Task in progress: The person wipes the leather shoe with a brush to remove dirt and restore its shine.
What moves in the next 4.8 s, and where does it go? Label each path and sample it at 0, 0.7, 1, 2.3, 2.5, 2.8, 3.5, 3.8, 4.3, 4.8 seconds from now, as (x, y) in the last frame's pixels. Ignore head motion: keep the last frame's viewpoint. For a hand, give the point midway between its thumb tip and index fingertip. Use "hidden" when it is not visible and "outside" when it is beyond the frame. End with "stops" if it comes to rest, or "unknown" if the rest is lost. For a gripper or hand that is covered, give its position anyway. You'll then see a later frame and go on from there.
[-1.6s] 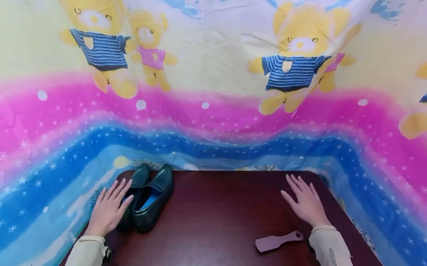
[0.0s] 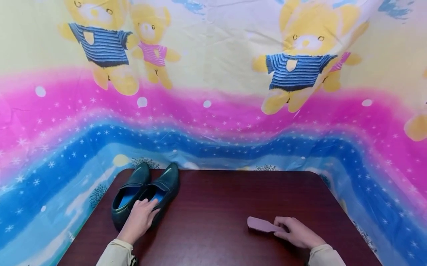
dark green leather loafer: (159, 196) (188, 199) (189, 199) (210, 203) (216, 203) (223, 203) (226, 195) (223, 196) (226, 194) (226, 193)
pink shoe brush: (268, 227) (265, 218) (263, 218) (253, 210) (249, 205) (245, 194) (234, 180) (222, 184) (207, 196) (203, 199)
left hand: (161, 210) (171, 201) (170, 200) (190, 200) (196, 199) (203, 195) (207, 189) (206, 193) stops
right hand: (277, 235) (273, 228) (271, 227) (261, 219) (257, 215) (253, 207) (240, 192) (228, 197) (215, 207) (211, 209)

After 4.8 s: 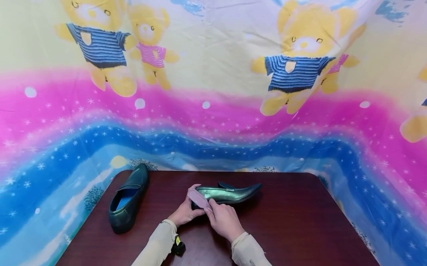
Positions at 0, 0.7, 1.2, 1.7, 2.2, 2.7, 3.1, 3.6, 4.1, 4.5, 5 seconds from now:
pink shoe brush: (202, 201) (206, 198) (223, 192) (204, 200) (201, 201) (209, 198) (221, 194) (213, 196) (200, 201) (204, 201) (220, 194)
right hand: (209, 211) (214, 208) (230, 202) (212, 211) (209, 212) (217, 208) (228, 205) (220, 208) (209, 212) (213, 210) (228, 206)

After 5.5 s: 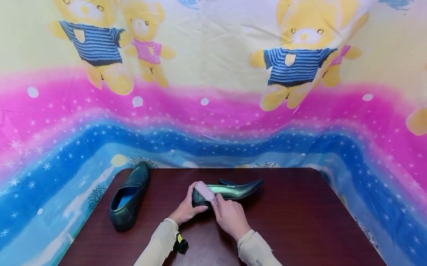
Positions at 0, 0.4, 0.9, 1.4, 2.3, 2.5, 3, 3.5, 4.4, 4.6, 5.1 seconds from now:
pink shoe brush: (208, 195) (201, 199) (213, 193) (222, 191) (227, 192) (232, 192) (245, 190) (225, 192) (243, 191) (245, 190) (223, 193)
right hand: (217, 205) (211, 208) (221, 204) (229, 202) (235, 205) (240, 206) (250, 203) (234, 207) (250, 205) (250, 203) (231, 206)

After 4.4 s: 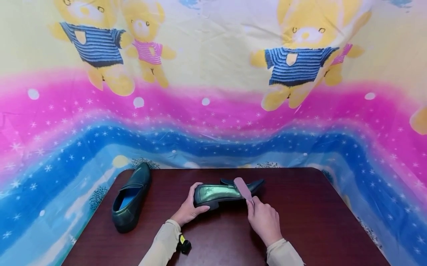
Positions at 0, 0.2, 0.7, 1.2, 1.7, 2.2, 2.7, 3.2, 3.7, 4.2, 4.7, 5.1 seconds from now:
pink shoe brush: (245, 191) (247, 190) (225, 194) (237, 194) (246, 190) (223, 193) (234, 193) (243, 191) (248, 188) (248, 188) (264, 184) (254, 186)
right hand: (252, 205) (252, 203) (233, 207) (245, 206) (251, 201) (232, 206) (242, 206) (250, 203) (255, 198) (255, 194) (271, 189) (262, 190)

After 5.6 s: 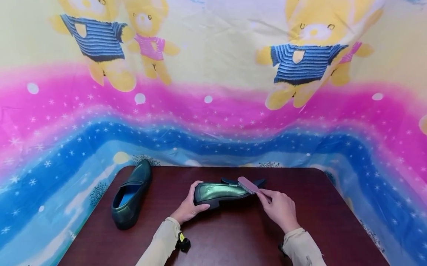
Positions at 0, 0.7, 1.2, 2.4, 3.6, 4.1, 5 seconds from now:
pink shoe brush: (252, 187) (260, 183) (249, 187) (250, 187) (262, 183) (261, 185) (263, 196)
left hand: (208, 194) (207, 194) (207, 193) (208, 194) (218, 187) (218, 190) (211, 193)
right hand: (260, 193) (267, 188) (258, 192) (258, 193) (269, 188) (269, 191) (271, 202)

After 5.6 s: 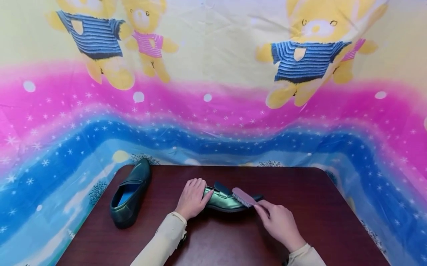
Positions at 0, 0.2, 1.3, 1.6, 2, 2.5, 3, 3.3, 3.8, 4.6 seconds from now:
pink shoe brush: (248, 199) (248, 200) (246, 200) (249, 199) (260, 195) (259, 192) (256, 196) (266, 194) (265, 193) (255, 192)
left hand: (211, 192) (211, 192) (210, 192) (211, 192) (211, 192) (210, 192) (210, 192) (210, 192) (213, 194) (214, 204)
right hand: (258, 207) (256, 208) (257, 211) (259, 210) (269, 203) (268, 201) (265, 204) (274, 202) (274, 201) (264, 203)

